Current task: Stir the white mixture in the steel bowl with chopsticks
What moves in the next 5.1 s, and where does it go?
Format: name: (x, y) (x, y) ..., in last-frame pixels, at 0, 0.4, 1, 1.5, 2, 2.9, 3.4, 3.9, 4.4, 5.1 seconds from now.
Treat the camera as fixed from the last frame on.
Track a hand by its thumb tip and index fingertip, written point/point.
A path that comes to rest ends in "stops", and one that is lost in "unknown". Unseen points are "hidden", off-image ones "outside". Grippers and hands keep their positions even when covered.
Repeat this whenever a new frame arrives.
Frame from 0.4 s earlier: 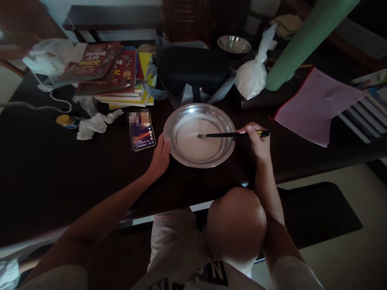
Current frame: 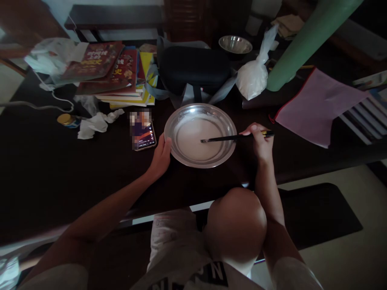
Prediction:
pair of black chopsticks: (238, 137) (233, 139) (237, 137) (229, 138) (237, 139) (234, 135) (232, 139) (234, 136) (232, 140) (230, 139)
right hand: (249, 126)/(241, 135) (246, 127)/(238, 136) (249, 126)/(241, 136) (242, 130)/(236, 136) (249, 125)/(242, 135) (246, 127)/(239, 135) (245, 127)/(238, 136) (247, 127)/(240, 134) (244, 128)/(238, 137) (242, 129)/(237, 137)

